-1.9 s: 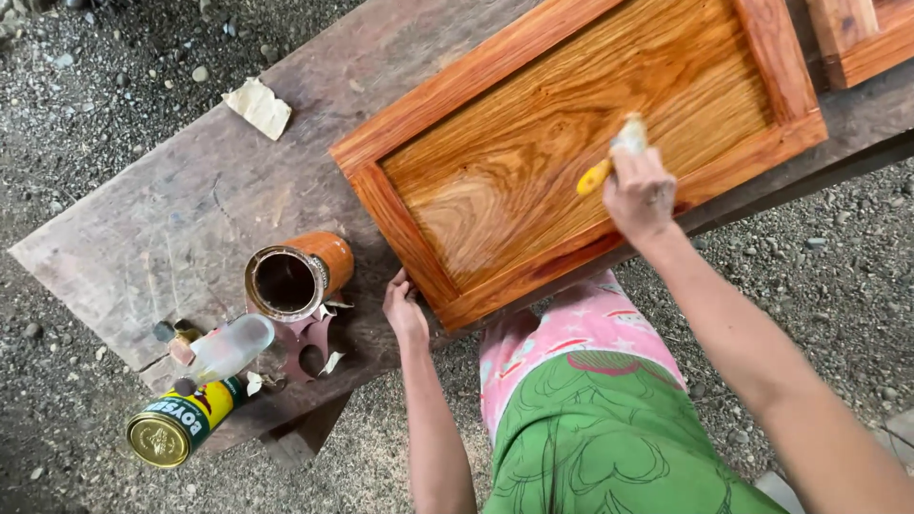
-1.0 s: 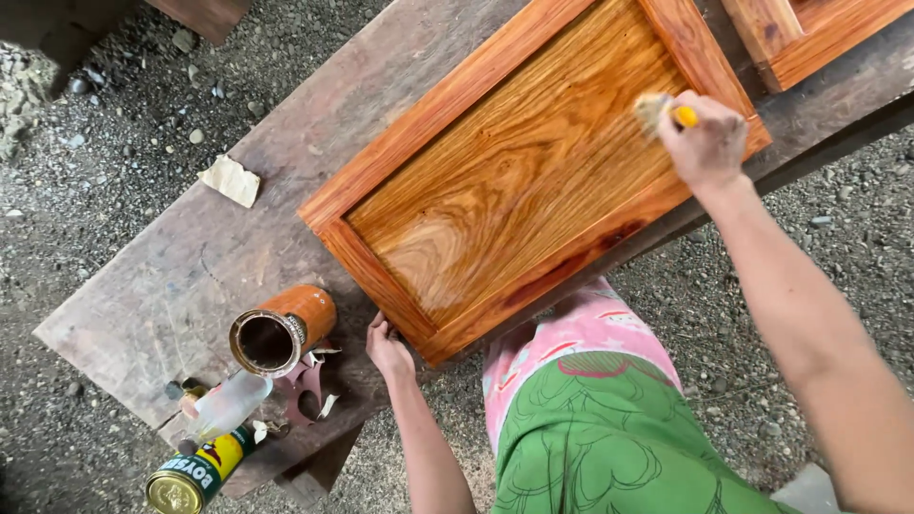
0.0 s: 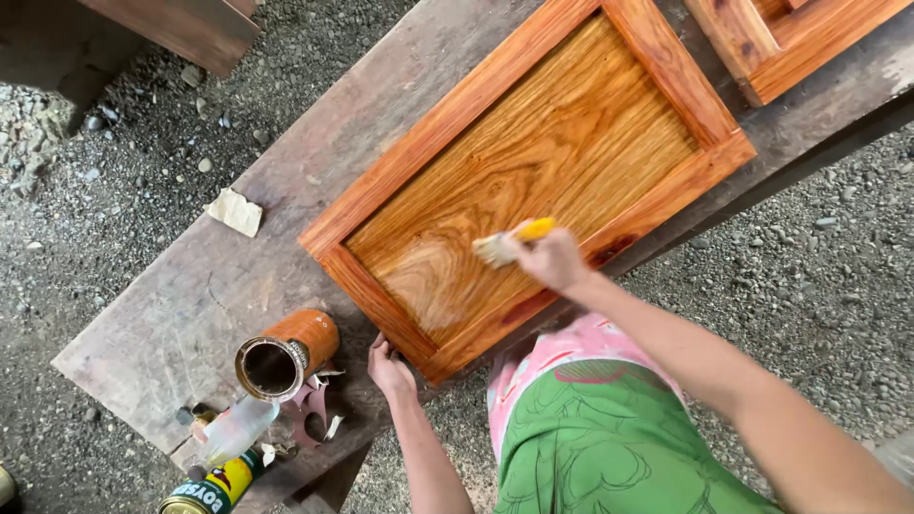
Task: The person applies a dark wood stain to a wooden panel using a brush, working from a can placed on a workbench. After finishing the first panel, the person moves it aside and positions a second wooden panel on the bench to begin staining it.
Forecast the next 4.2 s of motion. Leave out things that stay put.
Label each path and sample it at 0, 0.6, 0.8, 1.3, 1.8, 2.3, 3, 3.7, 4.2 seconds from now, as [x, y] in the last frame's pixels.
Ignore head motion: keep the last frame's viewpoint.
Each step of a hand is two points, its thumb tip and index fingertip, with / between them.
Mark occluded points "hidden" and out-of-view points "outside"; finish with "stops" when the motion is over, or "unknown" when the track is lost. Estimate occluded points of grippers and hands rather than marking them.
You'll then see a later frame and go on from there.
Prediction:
yellow-handled paintbrush: [514, 240] [632, 172] [531, 261] [434, 339] [530, 269] [499, 308] [448, 319] [436, 314] [454, 331]
right hand: [502, 241]/[513, 246] [621, 176]/[632, 187] [526, 259]/[532, 263] [423, 342]/[428, 338] [521, 269]/[528, 272] [487, 305]/[488, 308] [440, 317]/[439, 317] [426, 315]/[427, 311] [453, 329]/[451, 332]

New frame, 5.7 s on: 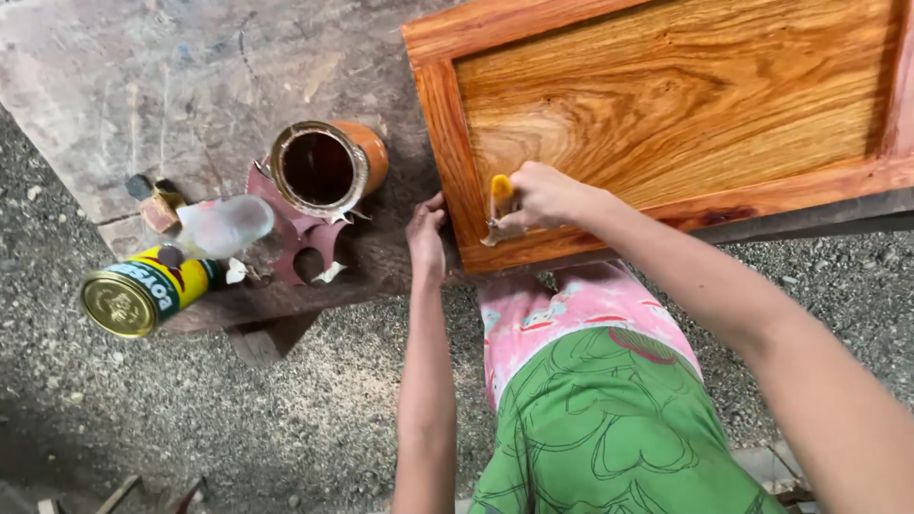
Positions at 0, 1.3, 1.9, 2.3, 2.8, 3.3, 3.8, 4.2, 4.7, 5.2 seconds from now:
yellow-handled paintbrush: [500, 207] [561, 160] [679, 128] [481, 174] [735, 109] [479, 137] [653, 85] [544, 104] [472, 93] [651, 31]
right hand: [500, 234]/[511, 220] [536, 162]/[546, 155] [663, 127]/[672, 122] [479, 170]/[479, 173] [727, 101]/[736, 107] [462, 137]/[470, 133] [634, 81]/[644, 92] [528, 101]/[530, 103] [466, 98]/[473, 97] [644, 48]/[645, 44]

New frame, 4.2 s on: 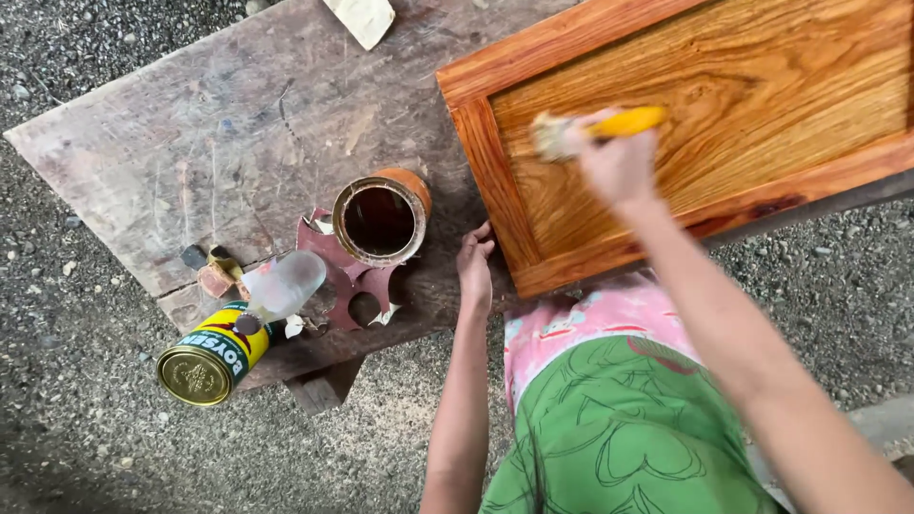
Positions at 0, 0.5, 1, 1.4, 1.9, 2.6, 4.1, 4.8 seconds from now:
yellow-handled paintbrush: [596, 128] [522, 127] [689, 44] [539, 114] outside [594, 155] [563, 131] [710, 81]
right hand: [580, 128]/[581, 129] [515, 133]/[523, 131] [682, 60]/[685, 57] [525, 114]/[530, 104] outside [591, 163]/[594, 164] [553, 140]/[563, 136] [682, 82]/[695, 89]

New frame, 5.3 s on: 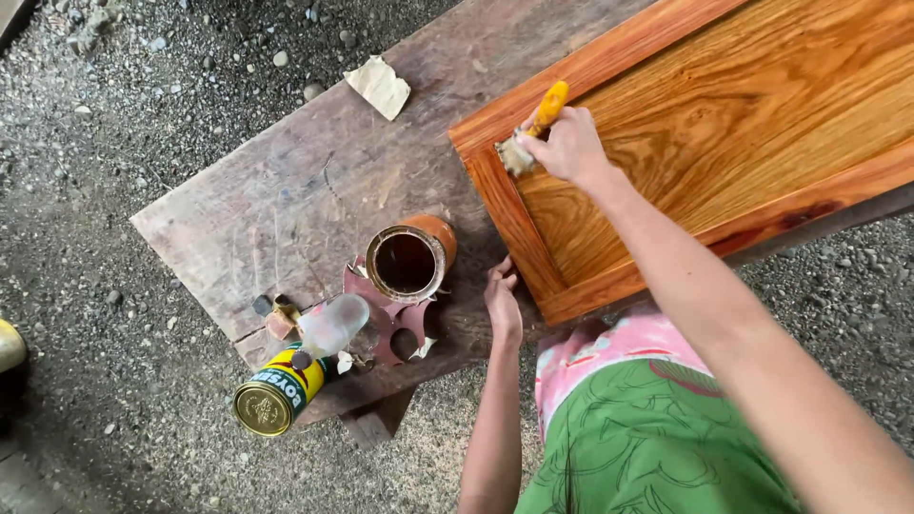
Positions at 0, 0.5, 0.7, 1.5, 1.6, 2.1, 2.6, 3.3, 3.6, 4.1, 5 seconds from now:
yellow-handled paintbrush: [534, 130] [540, 170] [569, 223] [518, 134] [520, 147] [586, 205] [838, 81] [707, 90] outside [904, 153] [795, 191]
left hand: [513, 279]/[511, 255] [513, 279]/[511, 253] [513, 276]/[511, 252] [511, 278]/[509, 257] [510, 275]/[509, 254] [507, 277]/[507, 255] [503, 280]/[504, 258] [532, 323]/[522, 314] [552, 332]/[545, 321] [545, 331]/[534, 326] [512, 311]/[503, 310]
right hand: [523, 141]/[526, 132] [532, 185]/[542, 177] [556, 246]/[581, 229] [507, 136]/[515, 140] [514, 156]/[524, 158] [567, 217]/[574, 209] [825, 74]/[835, 82] [690, 89]/[702, 122] outside outside [769, 188]/[786, 188]

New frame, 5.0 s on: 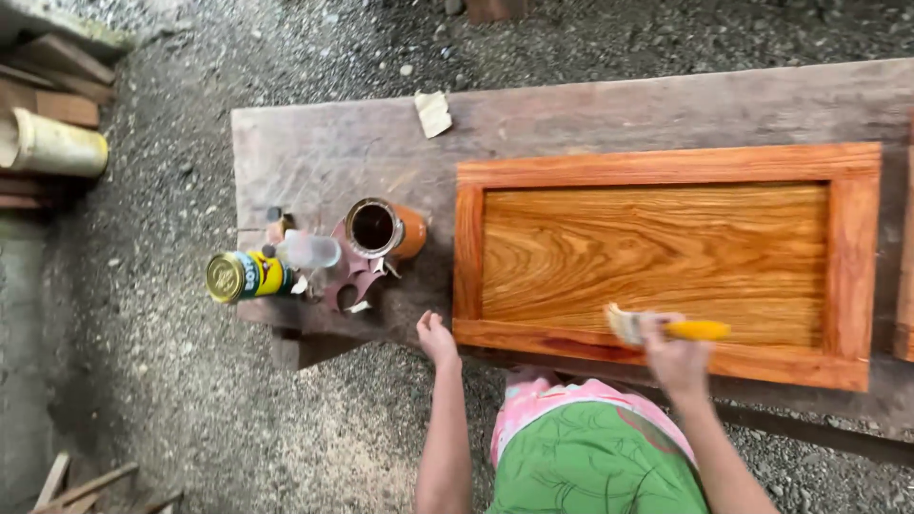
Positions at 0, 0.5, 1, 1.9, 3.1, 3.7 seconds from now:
yellow-handled paintbrush: [661, 328] [760, 388] [849, 441] [830, 354] outside outside
glossy orange wooden panel: [657, 260] [657, 260] [655, 269] [610, 197] [613, 185] [613, 185]
open orange stain can: [386, 228] [386, 228] [386, 228] [386, 228] [377, 249] [571, 358]
left hand: [435, 317]/[430, 314] [429, 309]/[399, 304] [447, 360]/[452, 354] [424, 284]/[413, 279] [397, 246]/[335, 267] [619, 364]/[551, 388]

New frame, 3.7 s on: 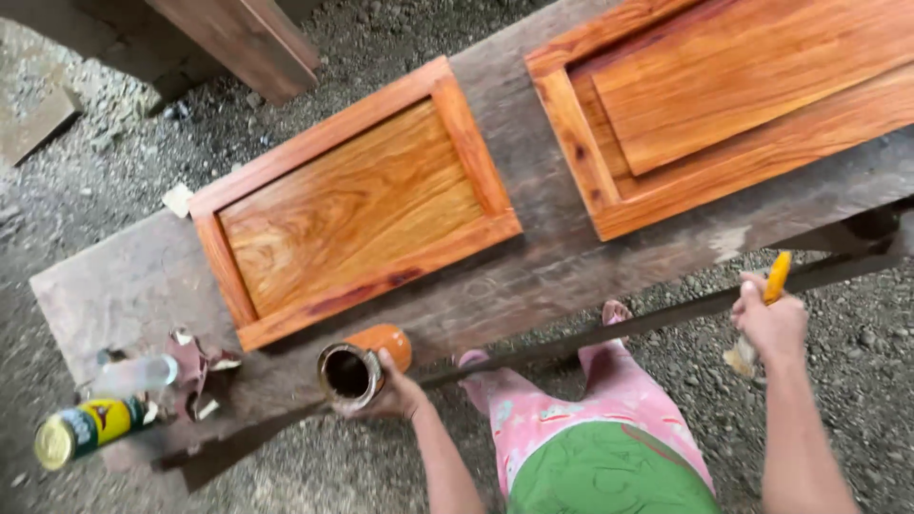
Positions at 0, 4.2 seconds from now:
open orange stain can: [364, 367] [451, 328]
larger pale wooden panel: [757, 93] [820, 124]
left hand: [379, 354]/[333, 401] [618, 260]/[621, 283]

